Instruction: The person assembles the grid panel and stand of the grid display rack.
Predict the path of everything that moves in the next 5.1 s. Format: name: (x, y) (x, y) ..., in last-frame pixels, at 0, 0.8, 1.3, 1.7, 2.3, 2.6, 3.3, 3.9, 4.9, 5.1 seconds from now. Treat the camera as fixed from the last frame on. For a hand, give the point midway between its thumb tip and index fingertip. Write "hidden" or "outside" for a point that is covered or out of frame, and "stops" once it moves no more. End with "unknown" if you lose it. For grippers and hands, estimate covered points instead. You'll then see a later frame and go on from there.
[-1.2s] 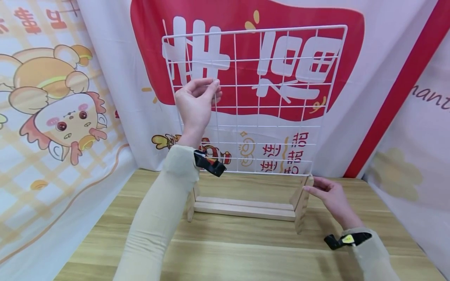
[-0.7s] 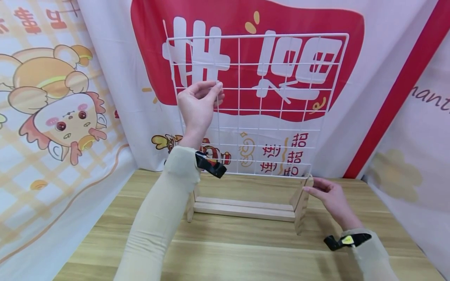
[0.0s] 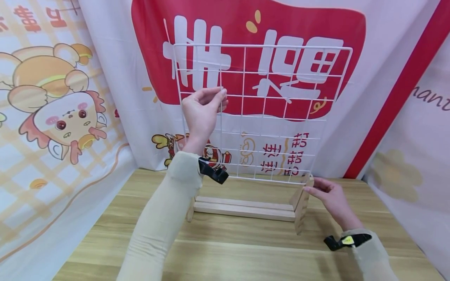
white wire grid panel: (256, 119) (255, 125) (253, 126) (256, 131) (254, 135) (253, 139) (251, 146) (251, 151) (252, 157) (251, 157)
left hand: (219, 88) (219, 93) (217, 95) (222, 99) (220, 104) (219, 108) (218, 118) (218, 124) (221, 130) (220, 131)
right hand: (303, 181) (303, 181) (303, 181) (304, 181) (303, 182) (303, 182) (303, 182) (303, 182) (309, 152) (309, 152)

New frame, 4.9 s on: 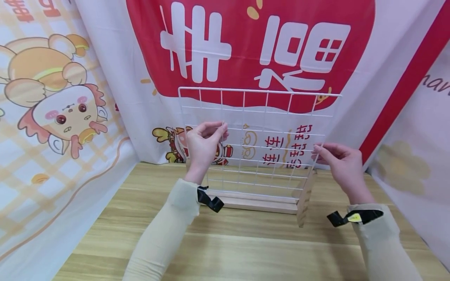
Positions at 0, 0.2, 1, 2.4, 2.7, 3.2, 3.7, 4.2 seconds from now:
left hand: (221, 124) (220, 125) (180, 127) (183, 129) (182, 132) stops

